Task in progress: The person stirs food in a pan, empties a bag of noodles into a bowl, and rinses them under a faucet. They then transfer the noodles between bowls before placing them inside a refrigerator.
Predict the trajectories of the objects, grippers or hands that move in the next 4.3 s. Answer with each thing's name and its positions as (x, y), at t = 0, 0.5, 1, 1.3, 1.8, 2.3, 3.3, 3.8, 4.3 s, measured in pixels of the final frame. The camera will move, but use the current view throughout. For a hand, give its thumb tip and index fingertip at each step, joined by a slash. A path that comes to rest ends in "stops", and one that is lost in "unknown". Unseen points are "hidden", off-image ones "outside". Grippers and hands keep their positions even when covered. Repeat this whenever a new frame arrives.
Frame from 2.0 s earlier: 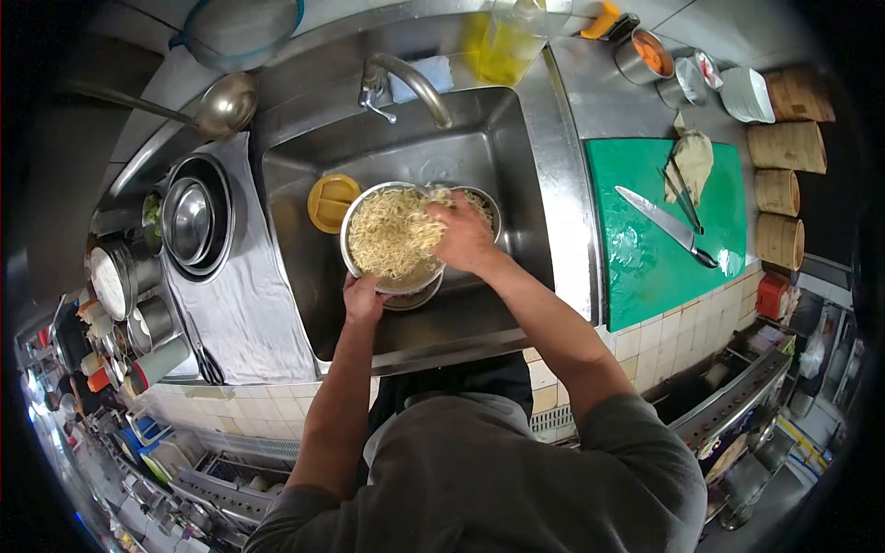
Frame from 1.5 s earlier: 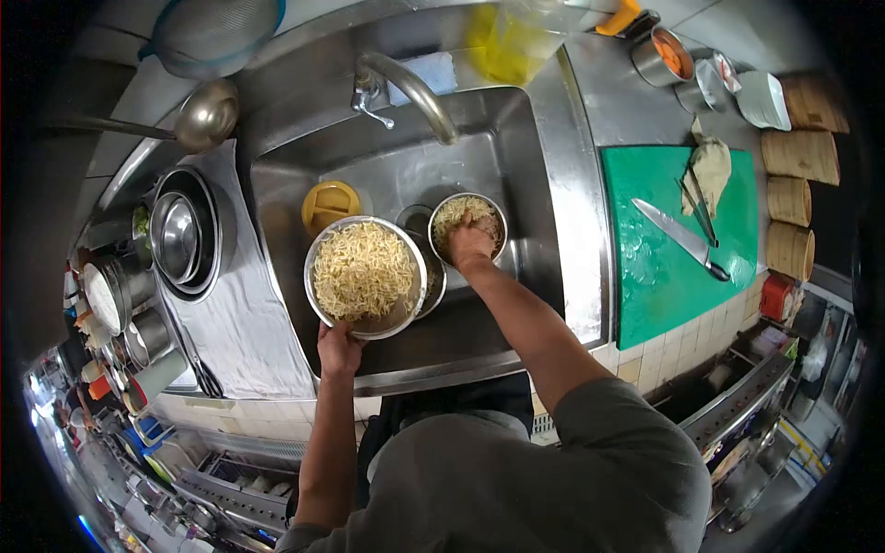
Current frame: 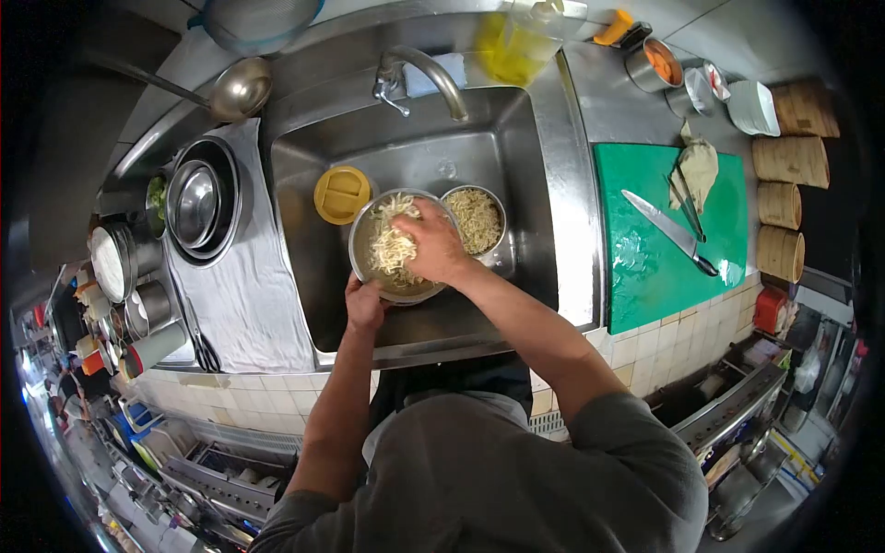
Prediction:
steel colander bowl: (401, 246) (367, 254) (337, 251) (343, 252) (364, 251) (371, 258) (362, 248) (361, 250) (374, 253)
left hand: (378, 278)/(377, 259) (346, 292)/(340, 268) (318, 296)/(309, 270) (324, 300)/(313, 271) (341, 289)/(335, 270) (347, 292)/(344, 270) (340, 285)/(330, 265) (340, 289)/(334, 269) (345, 291)/(343, 265)
right hand: (412, 250)/(394, 221) (464, 215)/(458, 201) (466, 226)/(461, 199) (453, 227)/(449, 212) (451, 220)/(445, 205) (378, 274)/(368, 240) (450, 219)/(452, 198) (453, 224)/(454, 201) (373, 284)/(362, 273)

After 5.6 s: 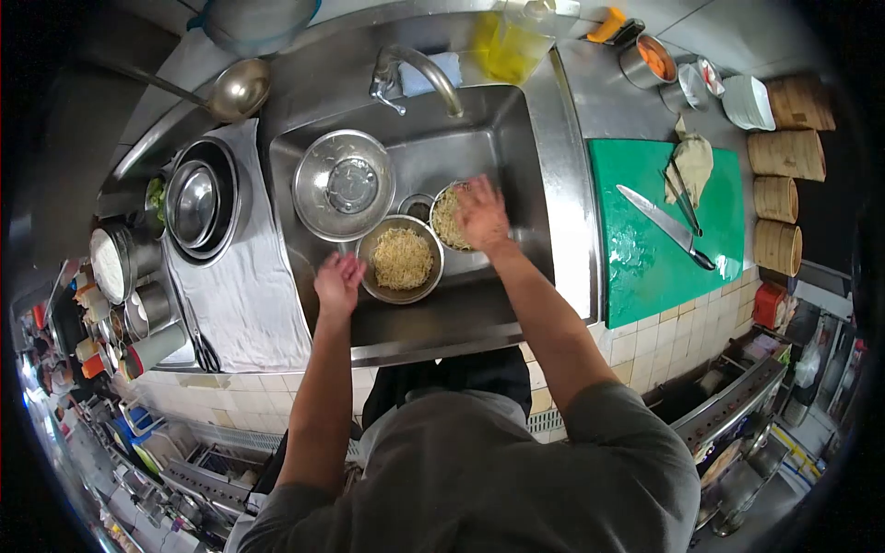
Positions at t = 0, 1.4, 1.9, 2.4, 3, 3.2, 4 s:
left hand: (329, 251)/(339, 249) (485, 244)/(486, 208) (479, 219)/(467, 172) (469, 169)/(467, 165) (481, 184)/(475, 174) (481, 169)/(477, 161) (480, 186)/(468, 173)
right hand: (458, 208)/(460, 184) (452, 175)/(446, 176) (457, 167)/(453, 167) (488, 197)/(489, 196) (547, 303)/(545, 293) (579, 306)/(575, 296) (488, 157)/(476, 154)

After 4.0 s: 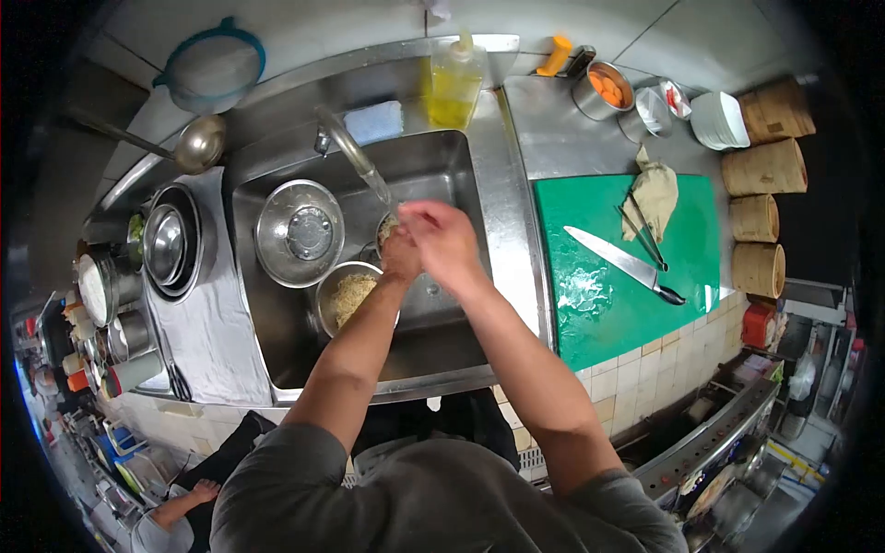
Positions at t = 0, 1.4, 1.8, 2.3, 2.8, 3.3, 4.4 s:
small steel pot of noodles: (396, 235) (396, 235) (396, 235) (411, 234) (412, 234) (418, 232) (526, 358)
left hand: (428, 234)/(418, 221) (320, 144)/(325, 143) (378, 218)/(369, 217) (393, 255)/(393, 254) (384, 247)/(385, 253) (401, 242)/(401, 237) (495, 400)/(501, 376)
right hand: (413, 210)/(403, 207) (578, 479)/(572, 482) (595, 456)/(593, 456) (586, 495)/(586, 492) (573, 499)/(571, 495) (555, 511)/(552, 508) (545, 492)/(541, 492)

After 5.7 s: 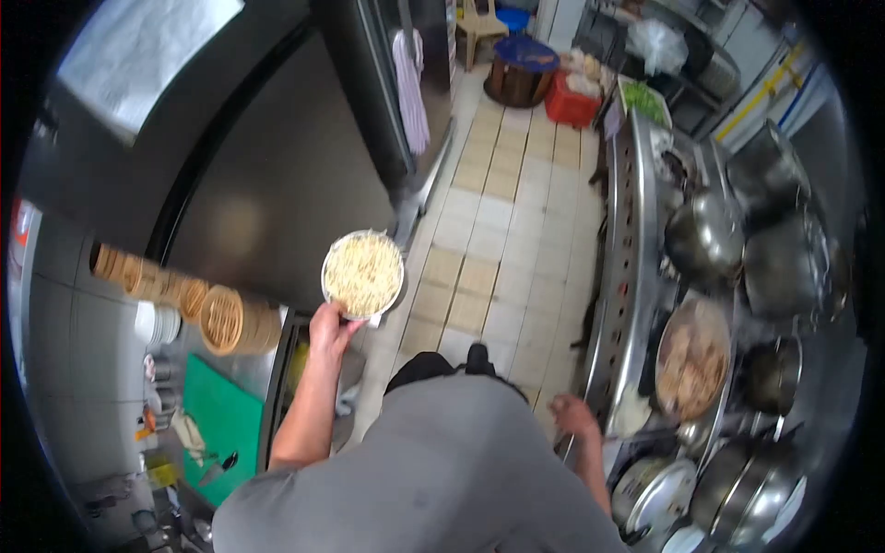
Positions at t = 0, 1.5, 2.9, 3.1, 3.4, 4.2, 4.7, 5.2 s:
small steel pot of noodles: (364, 274) (467, 73) (398, 83) (398, 83) (398, 83) (398, 83) hidden hidden
refrigerator door with shelves: (422, 97) (512, 22) hidden hidden hidden (502, 26) (502, 26) hidden
left hand: (343, 304)/(348, 292) (461, 105)/(456, 107) (386, 129)/(385, 134) (424, 176)/(422, 179) (469, 257)/(468, 267) (530, 373)/(527, 381) (522, 411)/(525, 411) (554, 378)/(554, 381)
right hand: (549, 401)/(555, 399) (589, 11)/(587, 13) unknown

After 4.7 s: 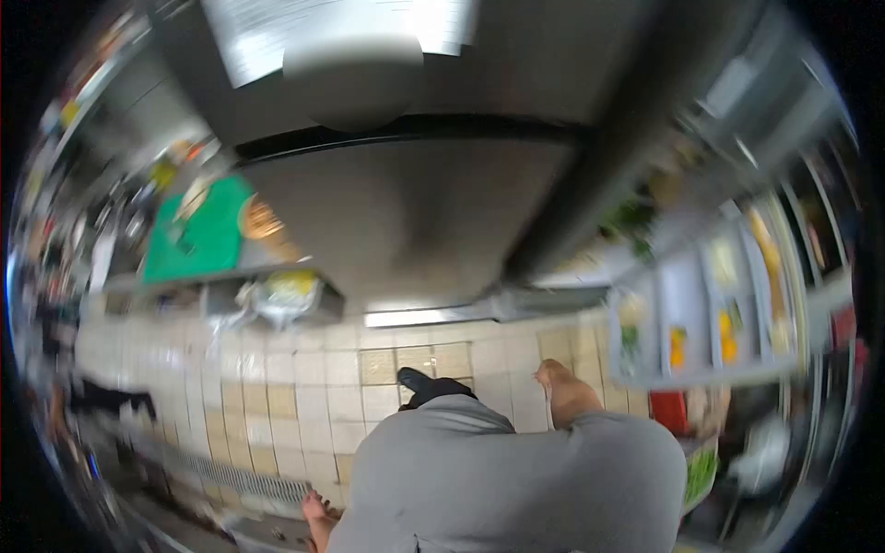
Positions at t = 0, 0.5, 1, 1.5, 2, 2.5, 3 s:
left hand: (313, 486)/(316, 488) (360, 505)/(357, 506) (233, 487)/(235, 489) (154, 429)/(158, 429) (123, 400)/(126, 402) (80, 256)/(82, 254) (102, 217)/(103, 215)
right hand: (531, 380)/(540, 378) (270, 351)/(289, 341) (195, 324)/(202, 328) (116, 236)/(119, 240) (128, 203)/(138, 207) (142, 204)/(147, 209) (138, 252)/(142, 254)

